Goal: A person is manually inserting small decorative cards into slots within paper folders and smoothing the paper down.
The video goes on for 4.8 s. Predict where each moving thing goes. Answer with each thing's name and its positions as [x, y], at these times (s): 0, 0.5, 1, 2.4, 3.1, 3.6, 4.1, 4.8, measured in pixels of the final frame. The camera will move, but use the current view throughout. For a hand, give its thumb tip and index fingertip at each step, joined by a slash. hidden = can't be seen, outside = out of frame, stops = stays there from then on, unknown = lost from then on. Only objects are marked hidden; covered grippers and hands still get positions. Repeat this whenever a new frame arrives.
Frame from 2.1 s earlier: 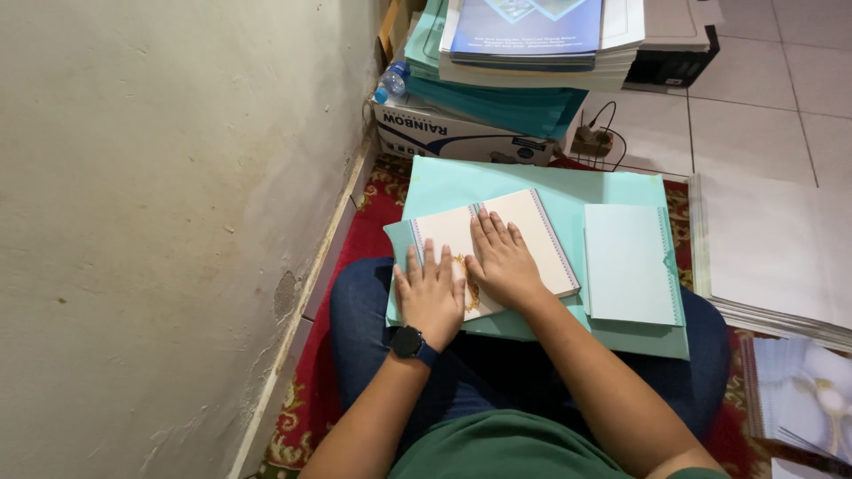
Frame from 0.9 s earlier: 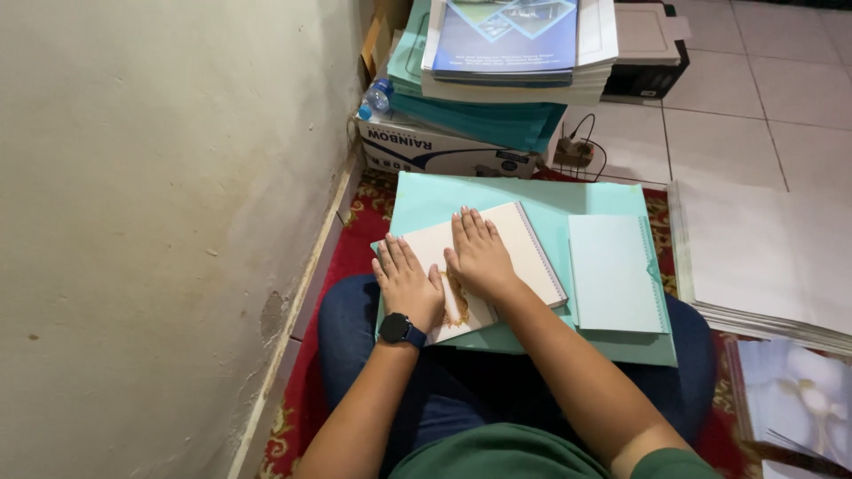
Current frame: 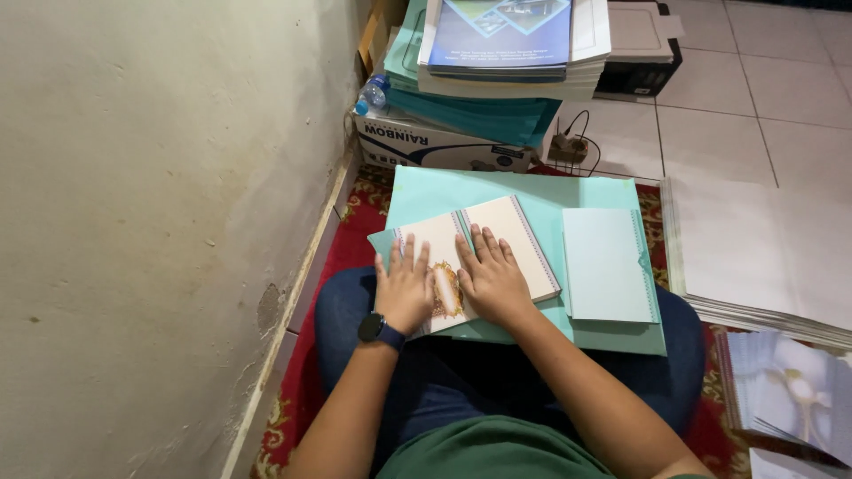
left hand: [432, 274]/[427, 243] [438, 268]/[428, 240] [437, 268]/[428, 240] [446, 280]/[436, 251] [448, 282]/[438, 252] [441, 265]/[428, 236] [441, 271]/[425, 240] [439, 273]/[425, 242]
right hand: [459, 272]/[457, 239] [445, 245]/[442, 218] [457, 282]/[458, 249] [456, 283]/[461, 246] [456, 283]/[460, 245] [456, 284]/[461, 245] [545, 279]/[545, 264] [609, 296]/[654, 270]

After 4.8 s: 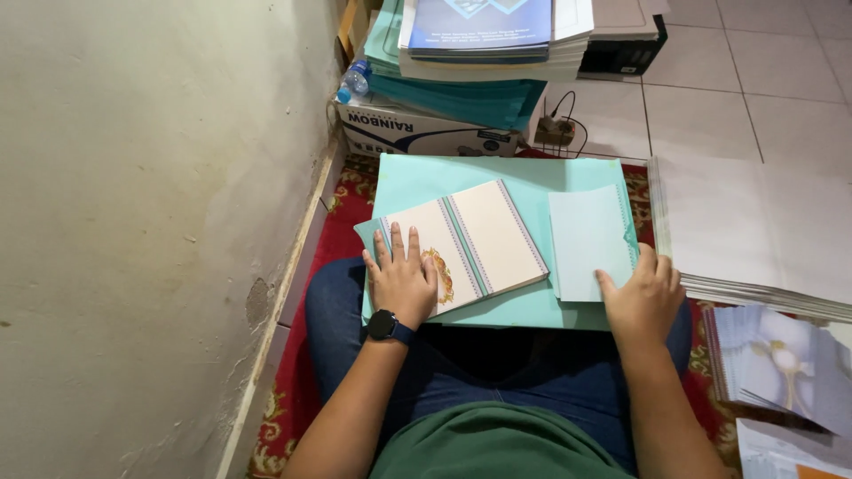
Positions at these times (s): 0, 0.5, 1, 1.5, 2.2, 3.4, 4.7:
teal and cream folded invitation card: [591, 243] [468, 234] [456, 252] [458, 249] [459, 246] [455, 251] [450, 251]
left hand: [429, 261]/[413, 230] [418, 235]/[423, 248] [404, 257]/[404, 259] [416, 241]/[391, 250] [411, 253]/[393, 249] [406, 271]/[387, 246] [430, 259]/[413, 228]
right hand: [598, 276]/[642, 249] [445, 270]/[445, 258] [458, 272]/[463, 247] [464, 267]/[467, 241] [461, 269]/[444, 235] [451, 270]/[449, 231] [437, 258]/[445, 220]

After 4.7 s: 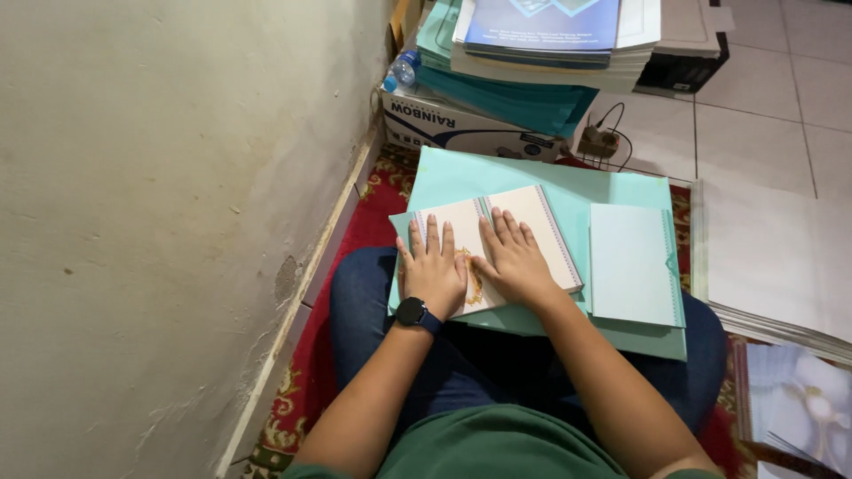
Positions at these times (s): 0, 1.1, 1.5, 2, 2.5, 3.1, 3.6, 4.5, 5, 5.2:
left hand: [462, 258]/[448, 225] [467, 258]/[449, 225] [466, 259]/[447, 226] [468, 259]/[449, 226] [468, 257]/[448, 225] [468, 259]/[453, 229] [471, 271]/[459, 237] [459, 233]/[438, 204] [459, 266]/[449, 233] [441, 256]/[423, 223]
right hand: [469, 258]/[481, 221] [480, 265]/[487, 229] [471, 237]/[476, 205] [477, 264]/[484, 228] [476, 256]/[481, 220] [480, 267]/[485, 230] [466, 230]/[475, 199] [480, 270]/[486, 233] [479, 222]/[497, 199] [504, 234]/[524, 211]

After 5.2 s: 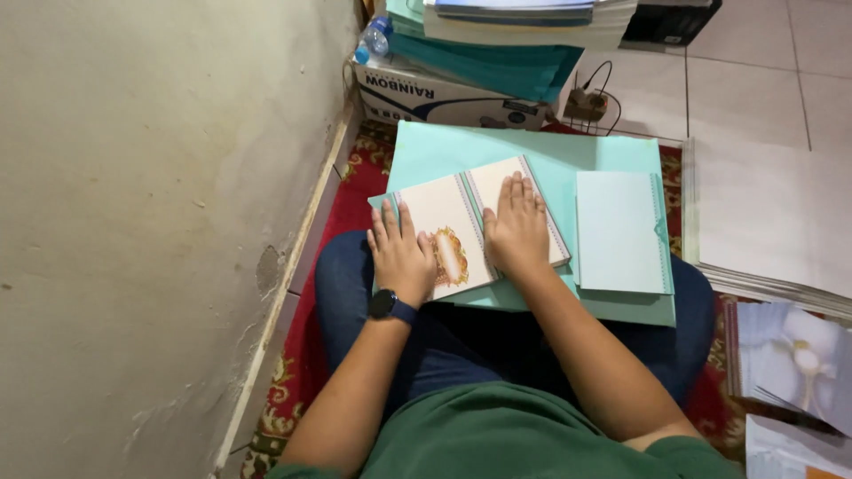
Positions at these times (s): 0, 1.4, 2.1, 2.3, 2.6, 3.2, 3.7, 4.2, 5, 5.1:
teal and cream folded invitation card: [623, 232] [623, 232] [618, 228] [616, 228] [616, 220] [475, 221] stops
left hand: [423, 236]/[402, 203] [492, 266]/[492, 231] [493, 263]/[493, 230] [492, 263]/[492, 230] [490, 260]/[494, 234] [415, 240]/[413, 245] [417, 239]/[412, 251] [418, 241]/[412, 253] [420, 239]/[412, 248] [429, 237]/[398, 227]
right hand: [486, 210]/[506, 184] [599, 260]/[619, 243] [610, 280]/[669, 253] [611, 280]/[666, 249] [613, 269]/[620, 242] [462, 278]/[465, 250] [477, 261]/[476, 244] [487, 255]/[480, 241] [471, 241]/[466, 216] [473, 242]/[464, 217]

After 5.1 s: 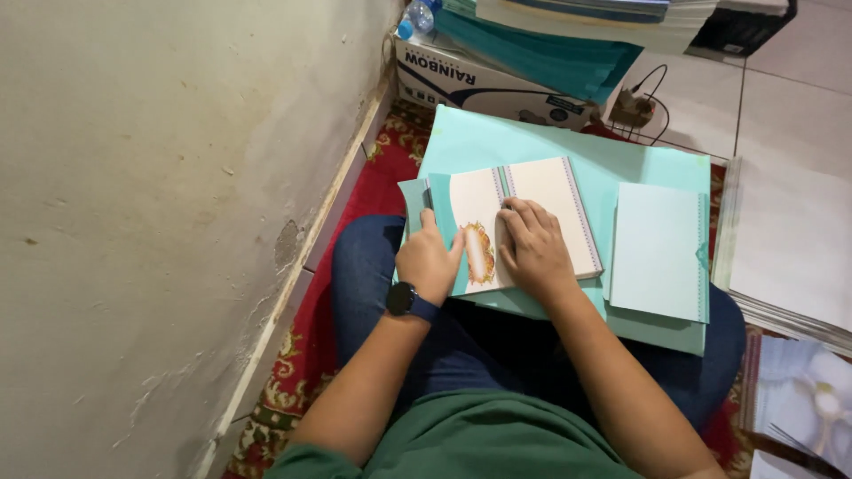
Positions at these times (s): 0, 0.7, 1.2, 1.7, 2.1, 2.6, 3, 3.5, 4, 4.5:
left hand: [461, 233]/[429, 219] [437, 240]/[428, 208] [479, 240]/[455, 202] [482, 236]/[452, 201] [481, 237]/[451, 201] [482, 237]/[453, 202] [483, 236]/[455, 203] [485, 238]/[454, 203] [487, 236]/[456, 203] [465, 204]/[439, 171]
right hand: [505, 243]/[499, 216] [505, 241]/[501, 220] [489, 219]/[490, 186] [495, 252]/[503, 210] [481, 201]/[492, 165] [500, 263]/[505, 221] [490, 210]/[494, 175] [493, 230]/[495, 191] [499, 235]/[502, 197] [496, 237]/[500, 196]

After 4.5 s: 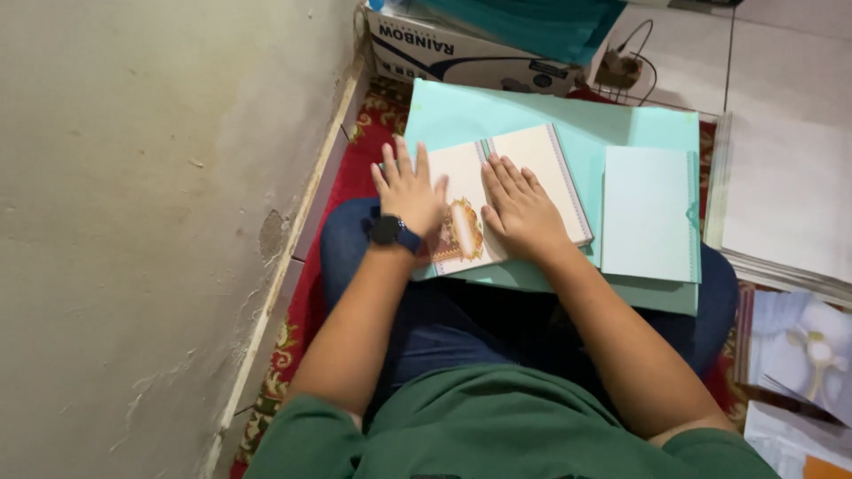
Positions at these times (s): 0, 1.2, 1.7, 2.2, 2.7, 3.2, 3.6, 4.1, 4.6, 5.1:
left hand: [448, 180]/[419, 147] [446, 188]/[416, 153] [509, 244]/[503, 201] [473, 194]/[447, 154] [475, 195]/[447, 154] [501, 221]/[506, 187] stops
right hand: [481, 211]/[483, 169] [488, 162]/[508, 134] [519, 191]/[540, 154] [496, 196]/[496, 162] [505, 181]/[510, 149] [517, 217]/[524, 185] [623, 250]/[679, 226] [623, 250]/[693, 228] [668, 239]/[694, 227] [672, 239]/[697, 227]

